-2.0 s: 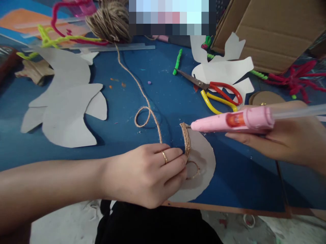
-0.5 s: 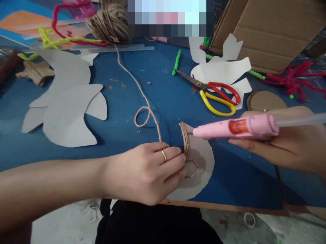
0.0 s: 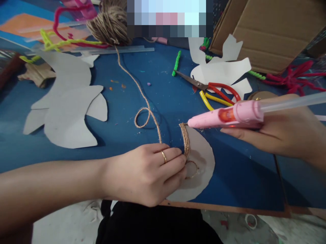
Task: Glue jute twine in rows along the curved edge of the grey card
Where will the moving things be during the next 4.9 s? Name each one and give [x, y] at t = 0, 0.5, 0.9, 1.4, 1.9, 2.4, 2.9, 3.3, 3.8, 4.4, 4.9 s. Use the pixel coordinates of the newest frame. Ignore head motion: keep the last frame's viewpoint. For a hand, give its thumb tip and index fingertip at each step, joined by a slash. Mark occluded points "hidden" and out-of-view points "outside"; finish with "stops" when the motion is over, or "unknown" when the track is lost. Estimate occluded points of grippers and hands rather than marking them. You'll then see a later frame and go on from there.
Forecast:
pink hot glue gun: [228, 116] [238, 133] [244, 153] [245, 162] [266, 135] [242, 121] [243, 124] stops
strand of jute twine: [149, 109] [149, 109] [149, 109] [149, 109] [149, 110] [149, 109] [151, 100] [147, 98] [145, 97] [142, 94] [141, 94]
left hand: [179, 179]/[183, 173] [180, 178]/[182, 175] [180, 178]/[182, 175] [181, 179]/[182, 173] [181, 179]/[183, 174] [180, 178]/[185, 171] [188, 140]/[192, 140] [189, 127]/[188, 128] [183, 126]/[181, 128] [177, 126]/[175, 127] [172, 123]/[172, 126]
right hand: [225, 128]/[219, 118] [237, 144]/[236, 138] [243, 157]/[267, 163] [245, 166]/[264, 170] [250, 146]/[250, 137] [231, 131]/[235, 131] [247, 138]/[254, 120] [217, 186]/[209, 175] [193, 177]/[186, 165] [195, 174]/[186, 164] [195, 173]/[186, 165]

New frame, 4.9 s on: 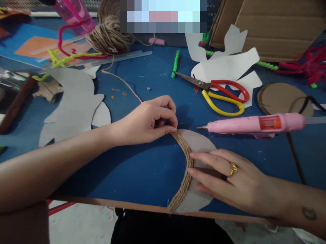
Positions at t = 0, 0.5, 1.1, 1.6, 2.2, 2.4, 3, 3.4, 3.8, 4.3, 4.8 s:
left hand: [174, 128]/[175, 131] [173, 128]/[173, 125] [172, 129]/[171, 125] [171, 130]/[171, 126] [167, 128]/[169, 128] [166, 129]/[168, 129] stops
right hand: [202, 180]/[192, 171] [201, 181]/[194, 166] [200, 178]/[189, 157] [199, 176]/[184, 152] [201, 175]/[177, 151] [202, 175]/[174, 149] [197, 174]/[171, 146] [200, 174]/[169, 147] [203, 174]/[173, 148] [206, 186]/[188, 179] [209, 190]/[190, 174]

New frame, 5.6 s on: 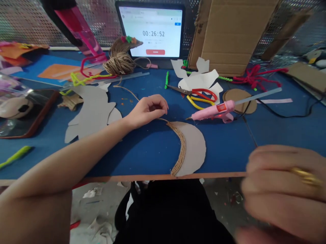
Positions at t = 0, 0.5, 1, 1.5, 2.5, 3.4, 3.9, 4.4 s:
left hand: [166, 112]/[166, 114] [164, 108]/[164, 111] [167, 115]/[167, 114] [163, 120]/[168, 121] [166, 124]/[171, 125] [167, 125]/[168, 124] [164, 123]/[163, 121] [161, 133]/[158, 132]

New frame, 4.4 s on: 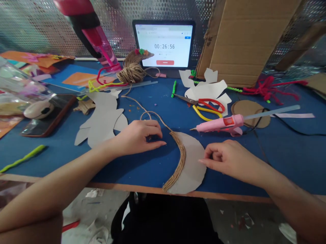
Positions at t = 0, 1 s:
grey crescent card with twine rows: [191, 165] [175, 169]
left hand: [164, 143]/[161, 141] [140, 206]/[151, 198]
right hand: [199, 160]/[208, 164] [191, 189]/[194, 192]

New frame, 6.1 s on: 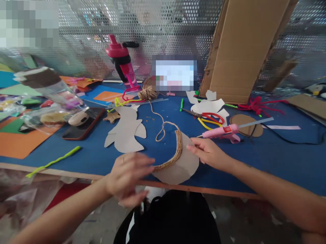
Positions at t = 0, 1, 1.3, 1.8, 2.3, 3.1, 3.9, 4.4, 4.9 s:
grey crescent card with twine rows: [182, 163] [180, 162] [179, 164] [173, 174] [172, 174] [173, 177] [172, 177] [170, 177] [168, 187]
scissors with red and yellow handles: [205, 119] [205, 119] [205, 119] [205, 119] [205, 119] [205, 119] [230, 101] [230, 131] [229, 184]
strand of jute twine: [164, 123] [171, 118] [170, 119] [170, 124] [169, 125] [172, 123] [173, 122] [170, 124] [167, 128]
left hand: [157, 183]/[155, 173] [185, 132]/[184, 141] [185, 135]/[184, 142] [188, 150]/[186, 161] [187, 148]/[184, 160] [188, 147]/[183, 157] [188, 148]/[187, 157] [188, 153]/[182, 163] [189, 158]/[184, 168]
right hand: [186, 147]/[191, 154] [187, 154]/[192, 160] [185, 157]/[190, 162] [193, 148]/[184, 144] [193, 147]/[185, 143] [234, 116]/[237, 119] [229, 107]/[231, 104] unknown

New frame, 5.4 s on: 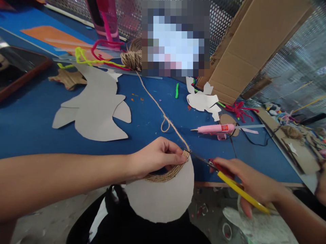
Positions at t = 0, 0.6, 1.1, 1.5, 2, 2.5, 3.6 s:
grey crescent card with twine rows: [162, 196] [161, 201] [162, 196] [163, 196] [163, 195] [163, 194] [178, 151]
scissors with red and yellow handles: [223, 174] [217, 163] [211, 160] [212, 160] [212, 159] [211, 159] [239, 181]
strand of jute twine: [167, 119] [170, 118] [172, 116] [172, 116] [173, 116] [173, 116] [144, 101]
left hand: [191, 159]/[185, 168] [191, 163]/[183, 167] [189, 161]/[184, 164] [189, 159]/[183, 164] [189, 157]/[181, 165] [190, 157]/[182, 164] [181, 124]/[172, 122]
right hand: [230, 215]/[210, 169] [231, 202]/[209, 162] [216, 186]/[208, 161] [211, 171]/[214, 163] [208, 171]/[215, 165] [213, 162]/[213, 163] [227, 184]/[231, 183]

